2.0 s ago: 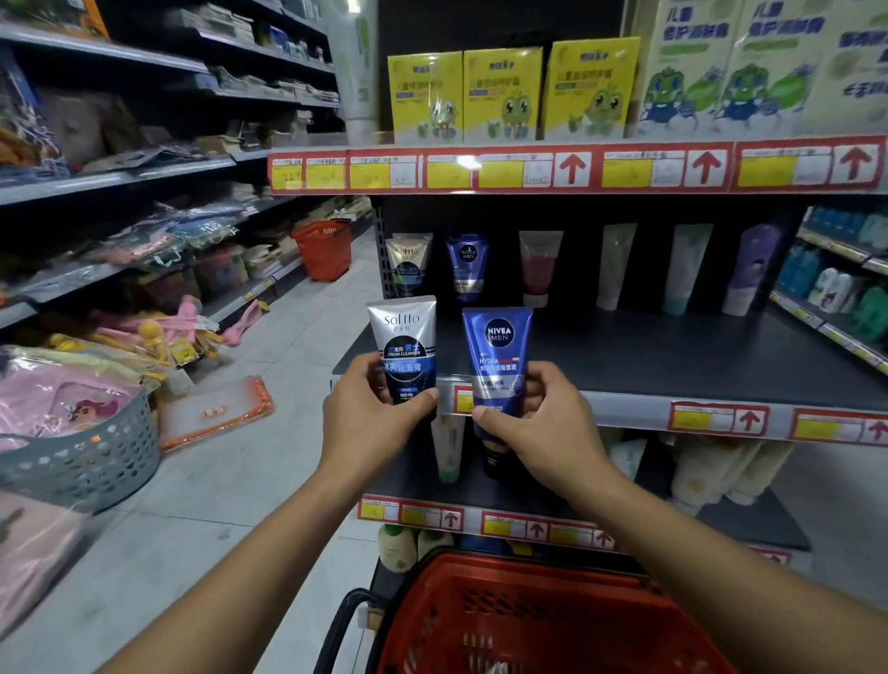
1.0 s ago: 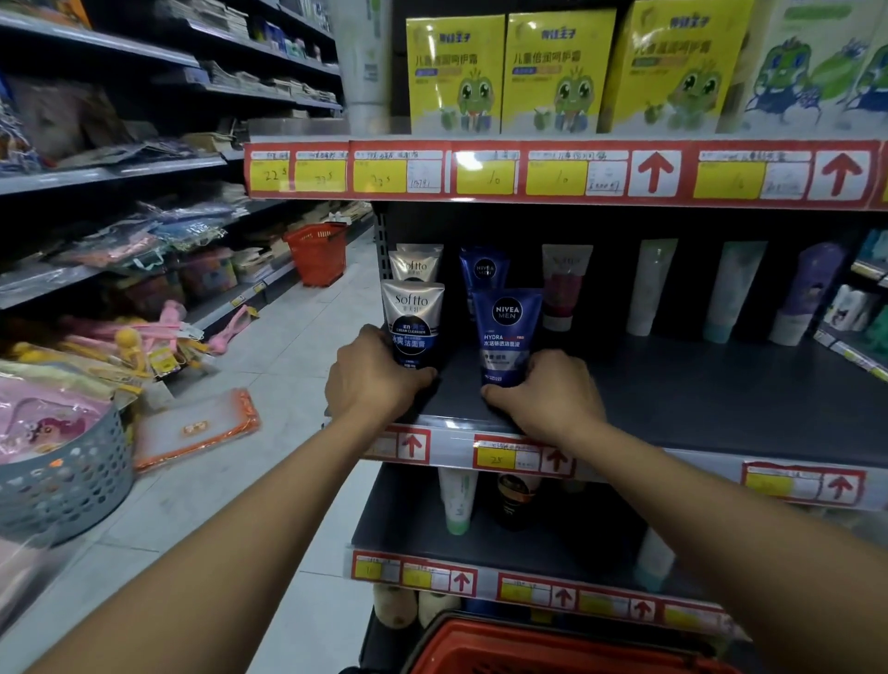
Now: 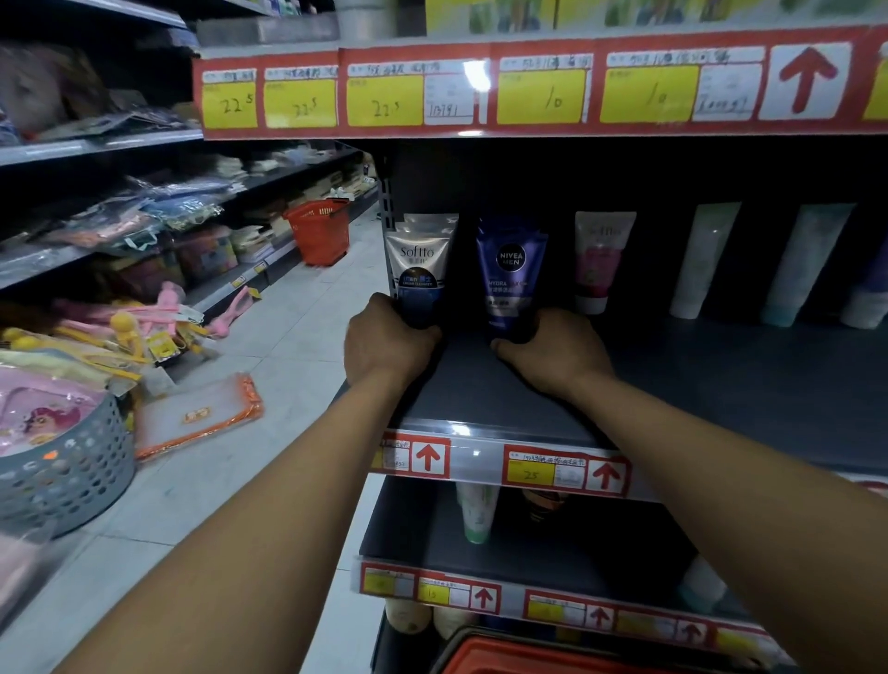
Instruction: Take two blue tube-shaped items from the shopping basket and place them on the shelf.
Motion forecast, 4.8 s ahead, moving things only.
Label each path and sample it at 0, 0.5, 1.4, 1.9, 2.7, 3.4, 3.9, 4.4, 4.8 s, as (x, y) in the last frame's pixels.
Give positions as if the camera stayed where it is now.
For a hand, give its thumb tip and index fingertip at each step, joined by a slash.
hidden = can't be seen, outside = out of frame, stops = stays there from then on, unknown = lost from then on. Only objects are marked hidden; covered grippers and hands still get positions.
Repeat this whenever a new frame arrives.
left hand: (445, 325)/(408, 318) (439, 321)/(401, 307) (441, 323)/(398, 307) (447, 330)/(388, 312) (456, 388)/(437, 368) (583, 557)/(556, 502) (594, 666)/(582, 638) outside outside
right hand: (493, 341)/(513, 337) (492, 334)/(510, 326) (491, 334)/(508, 319) (493, 344)/(512, 325) (574, 406)/(580, 366) (684, 573)/(675, 517) outside/(668, 650) outside outside

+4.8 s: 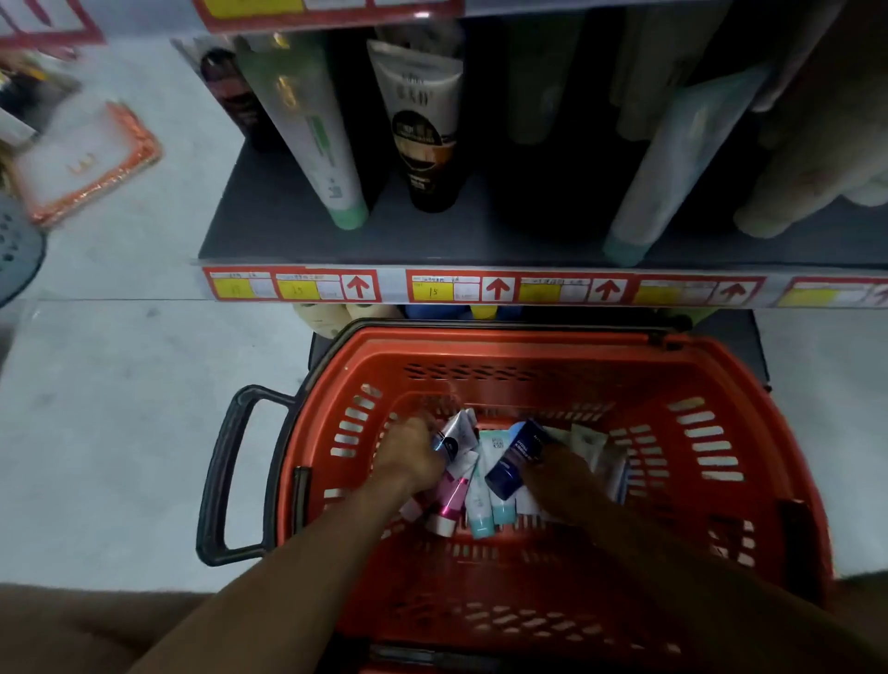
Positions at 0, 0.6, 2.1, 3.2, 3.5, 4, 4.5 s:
silver and blue Softto tube: (452, 436) (459, 447) (464, 423) outside hidden outside outside
blue Nivea Men tube: (518, 459) (528, 444) (587, 431) outside hidden outside outside
left hand: (450, 451)/(437, 438) (447, 475)/(431, 425) (492, 492)/(444, 444) (90, 217)/outside unknown
right hand: (525, 462)/(533, 465) (494, 460)/(504, 463) (545, 485)/(586, 464) (198, 299)/(405, 96) unknown

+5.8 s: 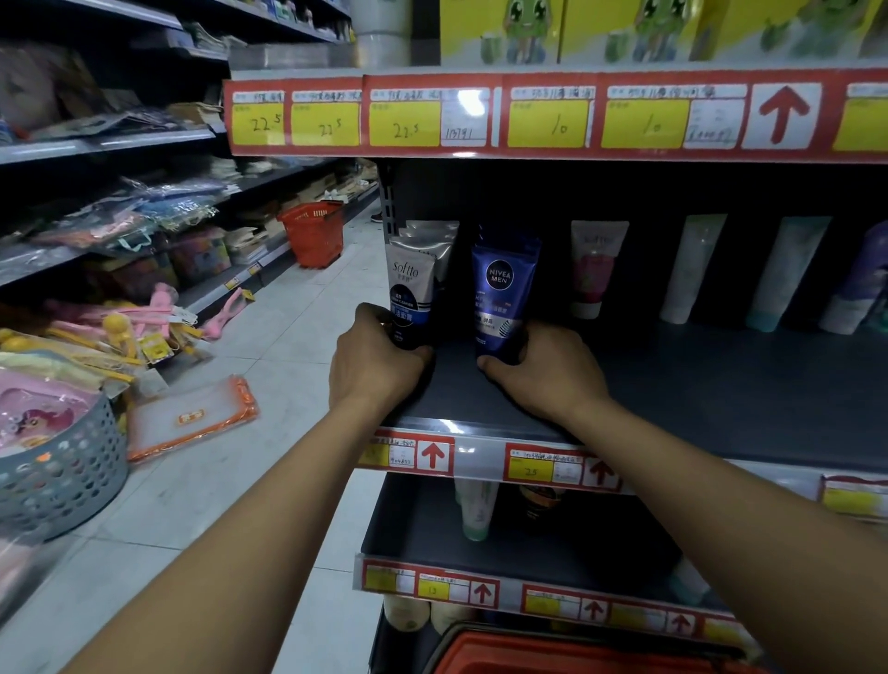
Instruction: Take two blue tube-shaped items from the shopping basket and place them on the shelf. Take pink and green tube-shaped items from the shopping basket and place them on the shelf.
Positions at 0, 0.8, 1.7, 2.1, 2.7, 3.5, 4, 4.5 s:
left hand: (432, 345)/(388, 316) (434, 344)/(382, 312) (427, 374)/(419, 335) (475, 411)/(466, 366) (632, 507)/(615, 461) outside/(625, 668) outside outside
right hand: (480, 355)/(503, 339) (478, 357)/(505, 337) (527, 382)/(535, 349) (589, 425)/(587, 400) (712, 520)/(701, 490) outside outside outside

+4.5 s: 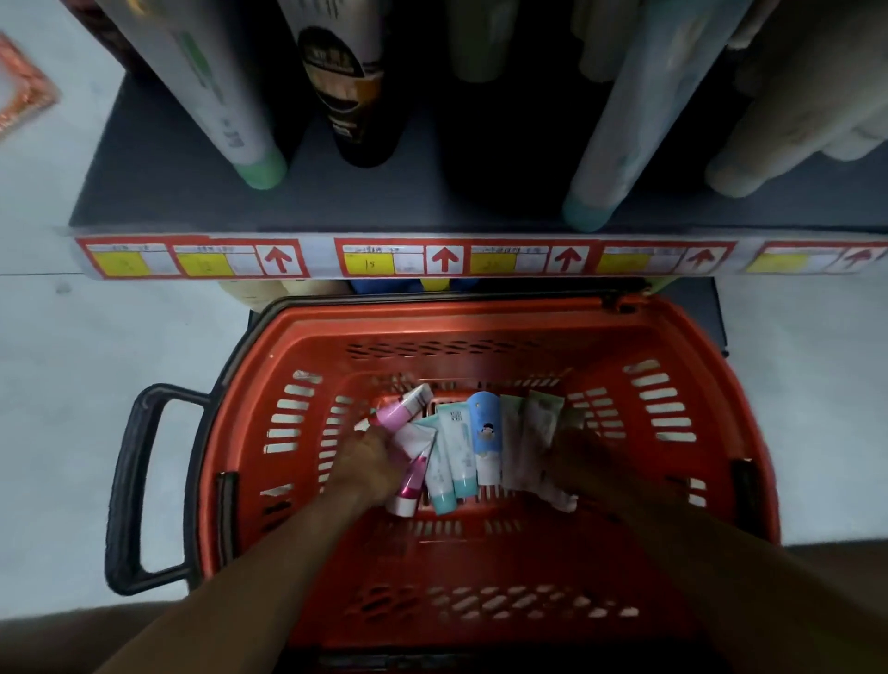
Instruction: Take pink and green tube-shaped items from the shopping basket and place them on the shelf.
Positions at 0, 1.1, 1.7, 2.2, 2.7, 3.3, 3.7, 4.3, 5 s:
pink and white Softto tube: (404, 445) (415, 451) (404, 422) (404, 418) (383, 497) hidden hidden hidden hidden
green and white tube: (537, 438) (514, 430) (516, 426) (574, 386) (628, 393) hidden hidden hidden hidden
left hand: (413, 447)/(400, 427) (419, 486)/(401, 467) (432, 458)/(388, 439) (449, 456)/(384, 411) (498, 502)/(374, 430) unknown
right hand: (543, 456)/(558, 455) (492, 456)/(529, 434) (505, 497)/(496, 465) (548, 425)/(542, 407) (605, 481)/(673, 413) (726, 549)/outside unknown

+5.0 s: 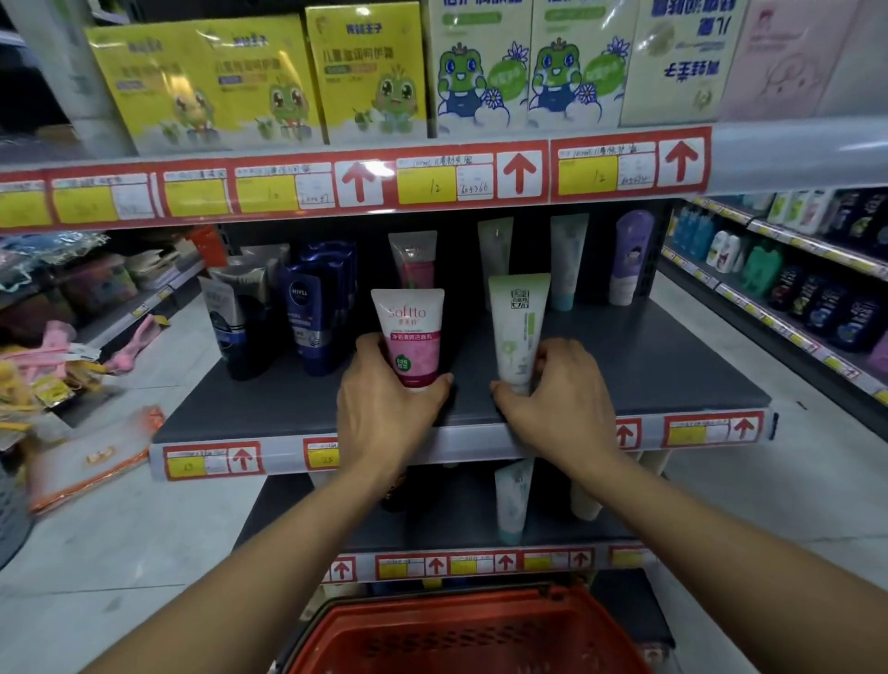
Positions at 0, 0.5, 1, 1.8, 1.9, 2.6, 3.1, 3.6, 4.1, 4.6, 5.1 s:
pink and white Softto tube: (411, 336) (418, 303) (417, 280) (415, 276) (415, 276) (416, 275) (416, 275) (416, 283) stops
green and white tube: (518, 331) (515, 295) (501, 272) stops
left hand: (450, 375)/(395, 352) (447, 346)/(396, 319) (439, 312)/(398, 300) (434, 309)/(405, 310) (434, 309)/(404, 309) (437, 307)/(402, 307) (436, 307)/(401, 307) (443, 326)/(389, 306) (437, 363)/(416, 339) (427, 399)/(415, 373) (417, 522)/(411, 501)
right hand: (495, 382)/(530, 368) (501, 351)/(522, 344) (483, 312)/(515, 313) (486, 316)/(506, 318) (487, 315)/(507, 318) (488, 314)/(505, 316) (487, 314)/(505, 319) (488, 324)/(513, 327) (483, 354)/(503, 340) (503, 393)/(511, 375) (503, 512)/(501, 498)

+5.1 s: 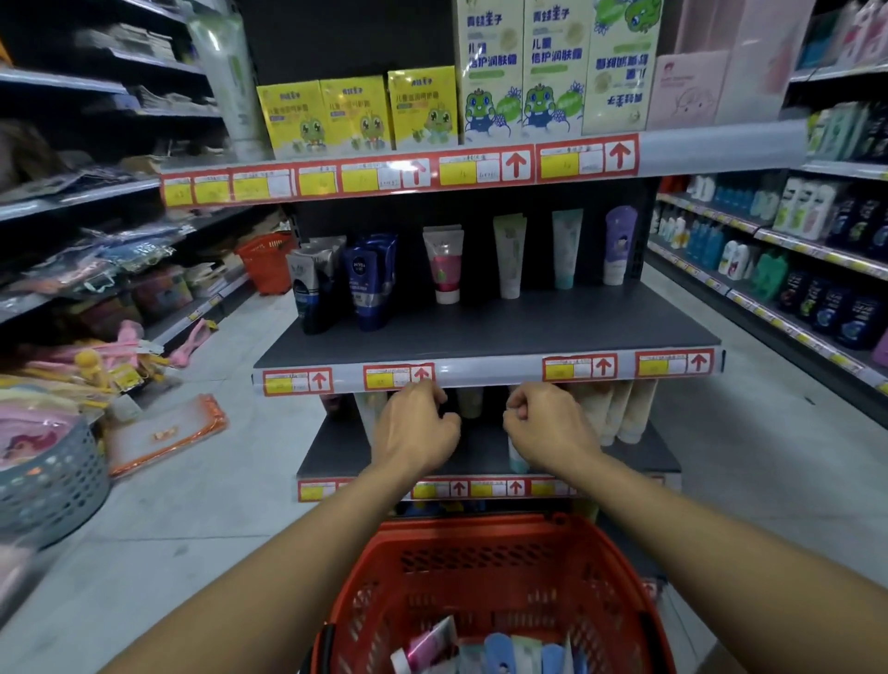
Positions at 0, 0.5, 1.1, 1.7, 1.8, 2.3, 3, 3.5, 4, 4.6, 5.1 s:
pink and white Softto tube: hidden outside outside outside outside outside (450, 644) (441, 601) (446, 553) (442, 477) (444, 411)
green and white tube: (568, 657) (568, 657) (568, 657) (568, 657) (568, 657) (531, 672) (514, 640) (515, 595) (531, 548) (534, 485) (537, 412)
left hand: (447, 412)/(443, 401) (445, 520)/(441, 519) (451, 610)/(435, 632) outside outside outside/(436, 673) outside/(465, 651) (457, 632)/(435, 610) (467, 599)/(436, 549) (477, 513)/(421, 463) (480, 442)/(427, 404)
right hand: (509, 409)/(508, 403) (514, 508)/(516, 516) (537, 636)/(541, 638) outside/(573, 672) outside/(572, 649) outside outside/(531, 655) (508, 635)/(526, 607) (517, 607)/(520, 580) (513, 520)/(528, 496) (518, 447)/(533, 417)

